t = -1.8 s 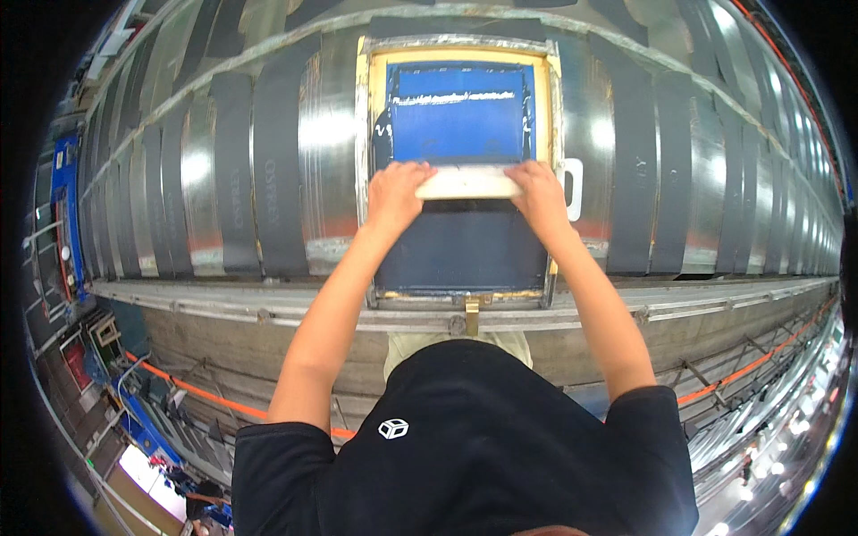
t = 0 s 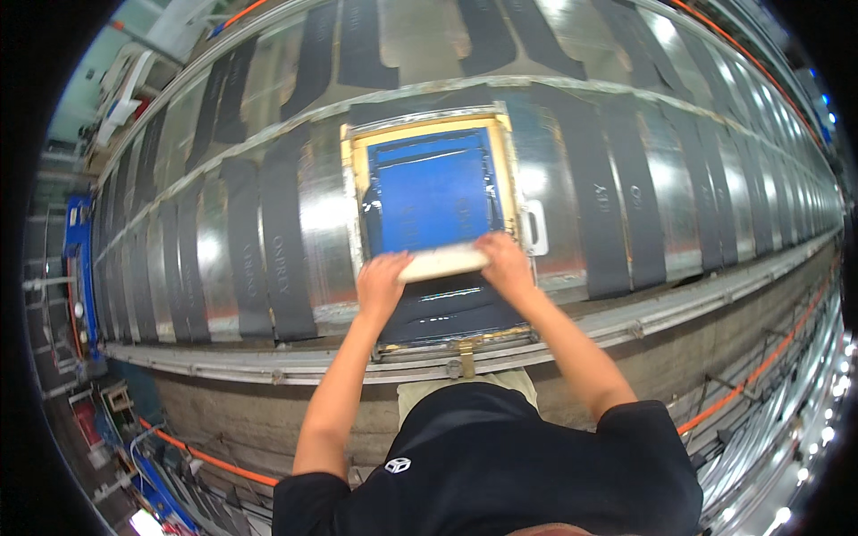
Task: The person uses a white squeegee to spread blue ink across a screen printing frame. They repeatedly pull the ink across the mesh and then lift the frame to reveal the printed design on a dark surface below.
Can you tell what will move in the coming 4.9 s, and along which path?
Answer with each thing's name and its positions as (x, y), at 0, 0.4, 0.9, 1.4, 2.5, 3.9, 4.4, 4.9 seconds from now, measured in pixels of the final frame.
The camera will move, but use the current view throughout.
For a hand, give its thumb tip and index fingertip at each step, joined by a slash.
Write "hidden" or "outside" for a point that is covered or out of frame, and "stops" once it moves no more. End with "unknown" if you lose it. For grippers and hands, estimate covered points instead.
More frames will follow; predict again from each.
white wooden squeegee: (442, 263) (437, 149) (454, 263) (460, 313) (290, 334) (275, 223) (283, 332) (271, 187)
screen printing frame with blue mesh: (440, 225) (440, 225) (440, 225) (442, 231) (271, 275) (274, 262) stops
left hand: (397, 277)/(409, 258) (399, 163)/(407, 151) (411, 268)/(420, 258) (422, 321)/(428, 307) (266, 348)/(271, 330) (247, 233)/(256, 222) (257, 335)/(264, 320) (244, 206)/(251, 194)
right hand: (489, 264)/(478, 247) (472, 153)/(470, 140) (502, 262)/(490, 245) (536, 199)/(543, 188) (338, 225)/(341, 218) (308, 224)/(299, 208) (316, 334)/(301, 316) (302, 188)/(298, 174)

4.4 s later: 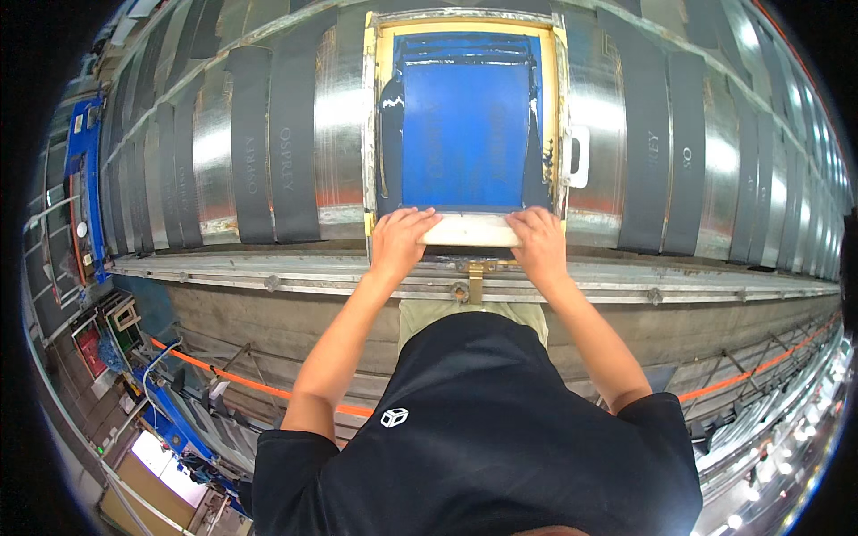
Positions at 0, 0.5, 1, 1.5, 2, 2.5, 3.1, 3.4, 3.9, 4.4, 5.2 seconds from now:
white wooden squeegee: (471, 229) (480, 45) (476, 218) (476, 121) (481, 41) (473, 216) (473, 231) (413, 236) (291, 239) (273, 238) (250, 263)
screen printing frame with blue mesh: (466, 137) (466, 137) (466, 137) (466, 137) (466, 137) (466, 137) (472, 127) (409, 128) (280, 160) (287, 157) (304, 125)
left hand: (416, 230)/(438, 210) (428, 54)/(440, 44) (428, 217)/(439, 204) (424, 134)/(438, 114) (426, 46)/(428, 33) (421, 216)/(434, 202) (432, 244)/(443, 223) (370, 258)/(377, 231) (258, 260)/(264, 237) (239, 253)/(247, 235) (238, 258)/(236, 245)
right hand: (520, 238)/(510, 213) (526, 61)/(521, 43) (528, 228)/(519, 203) (530, 134)/(522, 109) (525, 48)/(528, 36) (528, 222)/(518, 202) (584, 109)/(585, 106) (516, 93)/(521, 89) (346, 120)/(354, 114) (334, 129)/(339, 117) (326, 141)/(325, 129)

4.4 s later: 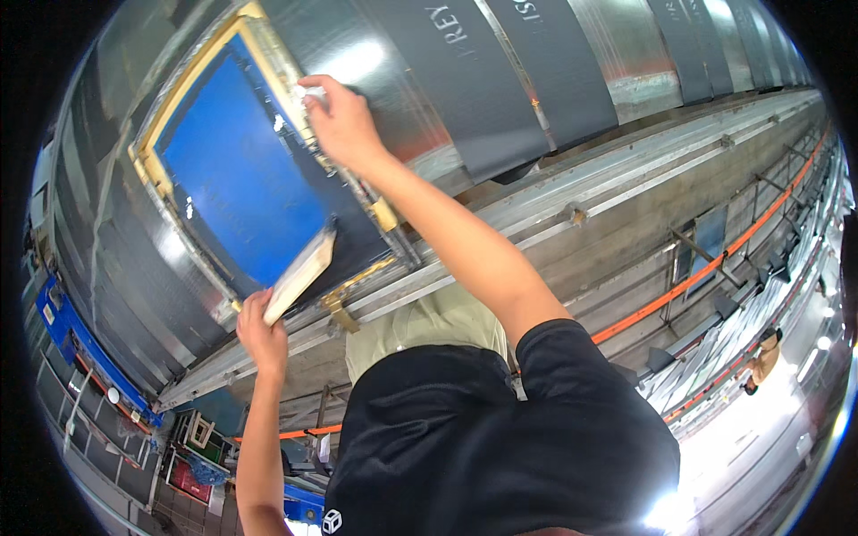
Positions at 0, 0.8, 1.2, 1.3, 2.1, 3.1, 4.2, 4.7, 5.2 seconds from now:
white wooden squeegee: (298, 279) (288, 324) (291, 332) (291, 332) (282, 335) (258, 325) (261, 335) (280, 301) (303, 269)
screen printing frame with blue mesh: (261, 172) (239, 167) stops
left hand: (269, 320)/(266, 294) (272, 328)/(260, 313) (274, 330)/(262, 316) (275, 331)/(263, 317) (274, 332)/(260, 320) (254, 332)/(249, 314) (260, 331)/(248, 320) (261, 329)/(257, 311) (281, 304)/(273, 281)
right hand: (307, 98)/(304, 84) (306, 115)/(295, 104) (305, 120)/(294, 104) (305, 120)/(294, 105) (299, 134)/(290, 114) (281, 147)/(271, 125) (285, 147)/(282, 119) (298, 128)/(294, 119) (323, 98)/(310, 88)

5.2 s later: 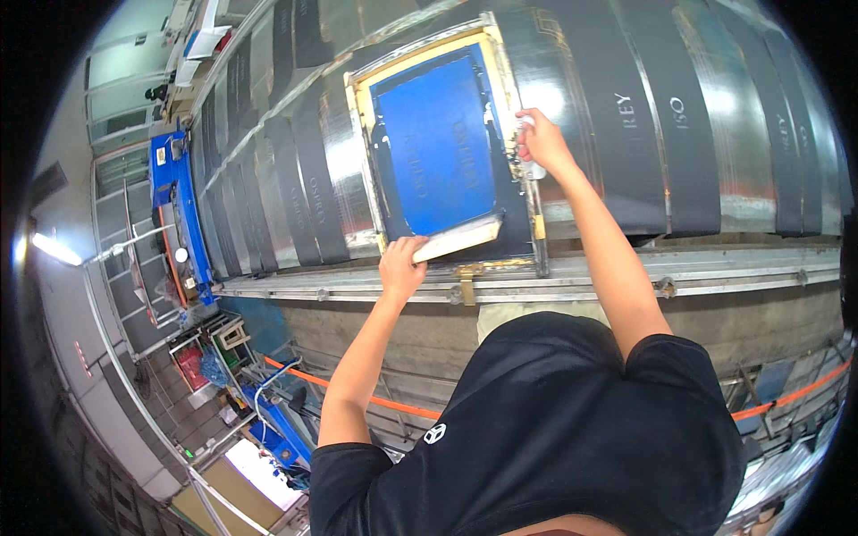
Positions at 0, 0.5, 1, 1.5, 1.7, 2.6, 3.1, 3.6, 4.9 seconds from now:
white wooden squeegee: (452, 241) (482, 233) (467, 247) (446, 235) (440, 238) (469, 253) stops
left hand: (419, 258)/(424, 237) (454, 255)/(461, 229) (438, 258)/(438, 242) (424, 242)/(423, 233) (419, 246)/(416, 232) (278, 284)/(291, 274) (302, 285)/(309, 255) (338, 233)/(329, 208) (331, 225)/(328, 205)
right hand: (524, 127)/(516, 115) (560, 117)/(557, 109) (570, 107)/(569, 102) (453, 226)/(443, 196) (450, 246)/(437, 227) (471, 265)/(466, 244) stops

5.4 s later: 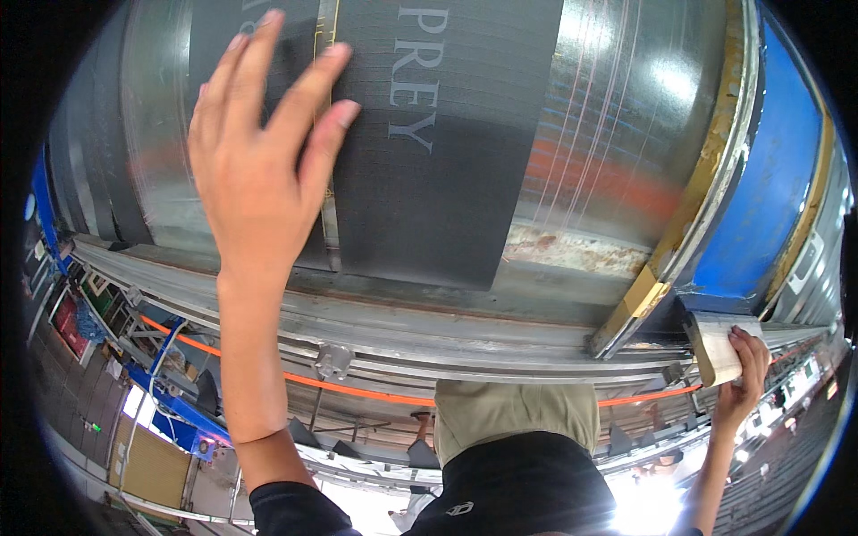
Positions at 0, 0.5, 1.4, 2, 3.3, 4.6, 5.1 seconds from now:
left hand: (343, 108)/(352, 60) (403, 84)/(401, 80) (400, 91)/(394, 82) (402, 90)/(401, 76) (406, 89)/(402, 75) (400, 80)/(400, 71) (421, 85)/(423, 76)
right hand: (720, 361)/(734, 338) (719, 367)/(734, 339) (714, 377)/(730, 348) (716, 379)/(732, 346) (718, 376)/(732, 344) (724, 360)/(735, 336) (728, 358)/(739, 337)

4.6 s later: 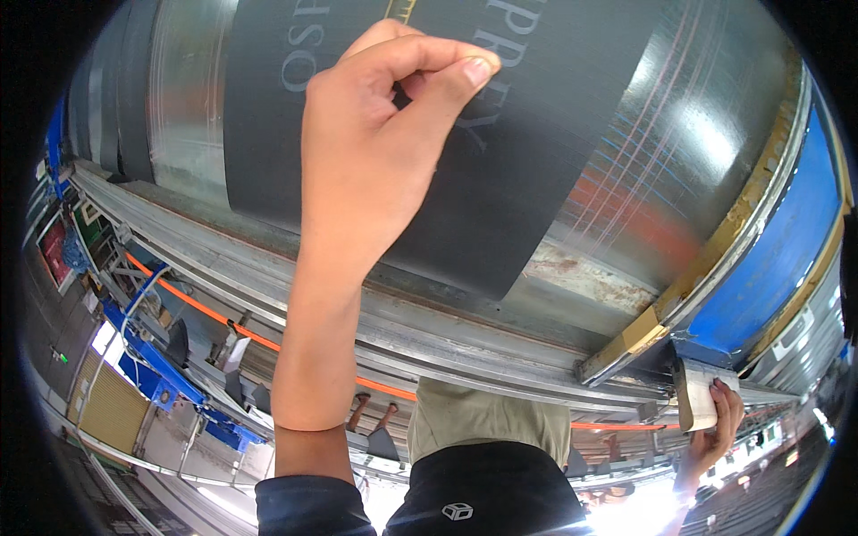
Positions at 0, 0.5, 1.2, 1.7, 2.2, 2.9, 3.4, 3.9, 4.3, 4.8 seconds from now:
left hand: (475, 71)/(472, 62) (494, 82)/(495, 73) (484, 83)/(478, 70) (473, 82)/(474, 68) (472, 84)/(473, 70) (470, 81)/(471, 64) (474, 86)/(474, 66) (341, 30)/(369, 1) (393, 23)/(411, 5) (493, 72)/(436, 32)

